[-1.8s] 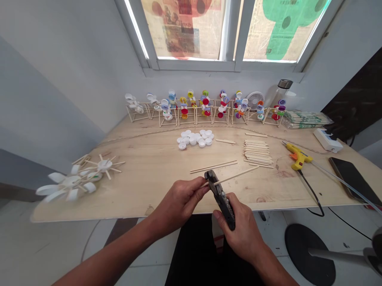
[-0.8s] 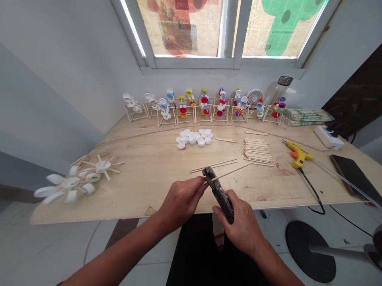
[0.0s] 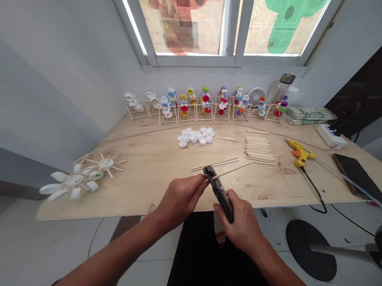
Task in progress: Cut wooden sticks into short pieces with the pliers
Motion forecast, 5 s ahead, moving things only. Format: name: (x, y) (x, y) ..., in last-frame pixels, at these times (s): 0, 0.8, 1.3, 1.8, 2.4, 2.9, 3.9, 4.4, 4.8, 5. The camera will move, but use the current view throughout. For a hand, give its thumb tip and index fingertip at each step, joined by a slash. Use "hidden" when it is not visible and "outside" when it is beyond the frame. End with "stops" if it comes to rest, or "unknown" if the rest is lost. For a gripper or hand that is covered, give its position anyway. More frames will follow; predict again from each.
left hand: (207, 186)/(208, 189) (206, 187)/(211, 179) (204, 188)/(211, 180) (205, 188)/(211, 181) (202, 187)/(209, 181) (203, 187)/(210, 182) (205, 182)/(209, 174) (206, 186)/(213, 185) (205, 183)/(209, 182) (205, 183)/(211, 181)

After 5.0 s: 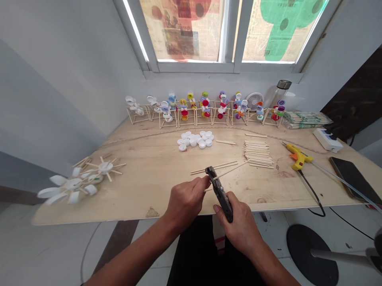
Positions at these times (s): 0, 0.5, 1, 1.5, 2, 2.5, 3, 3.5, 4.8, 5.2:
black cutting pliers: (220, 193) (221, 196) (221, 193) (219, 192) (219, 190) (218, 189) (219, 191) (218, 190) (215, 188) (221, 185)
long wooden stick: (220, 177) (221, 180) (220, 179) (219, 177) (218, 175) (218, 174) (218, 175) (217, 174) (213, 171) (206, 170)
short wooden stick: (208, 190) (201, 182) (206, 187) (203, 182) (203, 183) (206, 191) (201, 183) (202, 186) (196, 177) (193, 178)
left hand: (204, 187)/(210, 184) (210, 184)/(205, 198) (208, 187)/(213, 189) (210, 184)/(211, 191) (208, 182)/(210, 189) (205, 183)/(207, 181) (207, 182)/(208, 190) (205, 183)/(209, 187) (205, 177)/(205, 188) (202, 178)/(205, 184)

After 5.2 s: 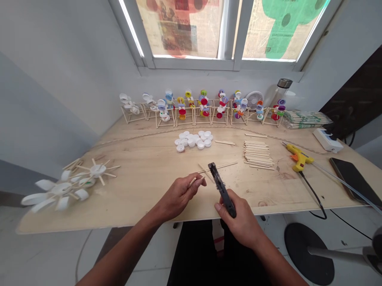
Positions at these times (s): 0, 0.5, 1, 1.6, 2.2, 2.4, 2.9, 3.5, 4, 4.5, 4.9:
black cutting pliers: (222, 189) (240, 186) (239, 187) (238, 187) (237, 186) (237, 187) (238, 188) (238, 188) (261, 195) (286, 199) (280, 197)
long wooden stick: (206, 173) (202, 182) (197, 189) (193, 192) (197, 188) (196, 187) (192, 189) (195, 194) (233, 165) (266, 154) hidden
short wooden stick: (193, 182) hidden hidden hidden hidden hidden (180, 185) (188, 188) (223, 170) (220, 160) (218, 154)
left hand: (202, 183)/(205, 189) (200, 177)/(200, 178) (199, 184)/(199, 183) (186, 190)/(185, 191) (194, 190)/(191, 192) (191, 190)/(191, 191) (184, 192)/(185, 189) (187, 195)/(182, 200) (223, 174)/(221, 178) (260, 156)/(258, 156) (222, 157)/(219, 162)
right hand: (218, 205)/(223, 209) (229, 199)/(230, 203) (228, 200)/(228, 203) (228, 201)/(228, 204) (228, 201)/(227, 203) (228, 201)/(227, 203) (227, 201)/(227, 204) (228, 202)/(229, 205) (251, 205)/(245, 204) (276, 205)/(265, 203) (269, 202)/(262, 200)

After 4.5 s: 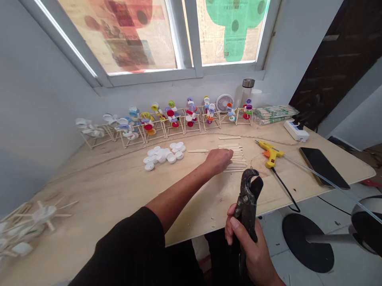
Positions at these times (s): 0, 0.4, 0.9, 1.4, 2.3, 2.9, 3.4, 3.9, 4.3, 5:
black cutting pliers: (247, 208) (241, 207) (224, 211) (220, 217) (206, 217) (204, 217) (198, 215) (196, 218) (203, 218) (210, 216)
long wooden stick: (190, 179) (190, 179) (191, 178) (174, 171) (160, 178) (149, 195) (137, 203) (159, 207) (163, 207) (161, 199)
short wooden stick: (186, 175) (184, 167) (170, 180) (152, 177) (139, 209) (143, 217) (134, 230) (157, 231) (164, 230) (154, 215)
left hand: (230, 161)/(229, 160) (188, 170)/(186, 176) (171, 188)/(171, 190) (160, 185)/(162, 184) (149, 207)/(150, 201) (153, 214)/(155, 213) (142, 222)/(137, 221) (158, 225)/(157, 222) (165, 230)/(170, 225) (159, 217)/(162, 218)
right hand: (235, 218)/(228, 217) (229, 216)/(224, 214) (209, 222)/(207, 218) (205, 228)/(204, 224) (190, 234)/(192, 229) (189, 233)/(191, 230) (181, 235)/(184, 228) (175, 237)/(178, 238) (181, 235)/(184, 236) (193, 231)/(193, 224)

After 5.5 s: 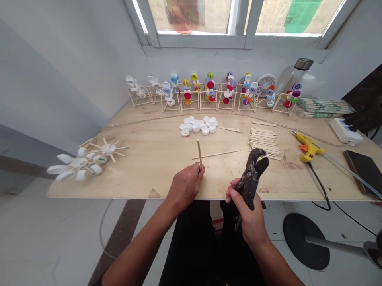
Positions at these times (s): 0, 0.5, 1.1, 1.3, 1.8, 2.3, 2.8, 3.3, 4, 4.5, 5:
black cutting pliers: (249, 183) (247, 183) (234, 191) (233, 193) (232, 191) (232, 190) (232, 189) (234, 187) (236, 185) (234, 181) (234, 178)
long wooden stick: (200, 158) (204, 158) (219, 163) (222, 174) (226, 176) (227, 174) (229, 172) (231, 171) (235, 170) (234, 165) (234, 159)
left hand: (203, 171)/(203, 174) (205, 171)/(205, 175) (204, 182)/(198, 192) (207, 187)/(200, 194) (200, 186)/(205, 193) (202, 190)/(205, 195) (203, 188)/(208, 187) (207, 185)/(211, 185) (214, 177)/(224, 167) (217, 170)/(223, 163) (221, 165)/(225, 157)
right hand: (233, 190)/(232, 186) (231, 193)/(231, 188) (227, 206)/(228, 198) (226, 209)/(224, 201) (225, 209)/(224, 201) (225, 204)/(226, 204) (223, 202)/(228, 207) (224, 200)/(229, 205) (227, 196)/(230, 201) (226, 190)/(228, 193) (225, 184)/(228, 189)

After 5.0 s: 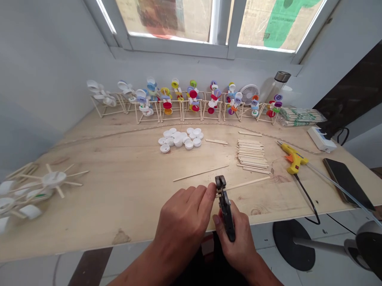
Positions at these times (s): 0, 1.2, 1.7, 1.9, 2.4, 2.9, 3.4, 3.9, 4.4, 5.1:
black cutting pliers: (225, 207) (226, 213) (223, 216) (222, 219) (223, 224) (218, 227) (215, 226) (215, 224) (215, 222) (213, 212)
long wooden stick: (224, 190) (225, 202) (222, 203) (222, 203) (223, 208) (219, 214) (216, 211) (217, 209) (218, 208) (215, 195)
left hand: (208, 200)/(213, 188) (203, 219)/(214, 203) (209, 211)/(212, 200) (207, 214)/(210, 204) (202, 217)/(208, 212) (204, 229)/(205, 222) (201, 226)/(203, 222) (201, 223)/(204, 219) (201, 222)/(205, 218) (199, 206)/(203, 204)
right hand: (215, 217)/(218, 222) (217, 234)/(218, 232) (215, 241)/(215, 234) (214, 246)/(216, 238) (213, 250)/(214, 242) (213, 250)/(213, 246) (211, 246)/(215, 249) (211, 245)/(216, 246) (211, 243)/(216, 244) (210, 228)/(216, 231)

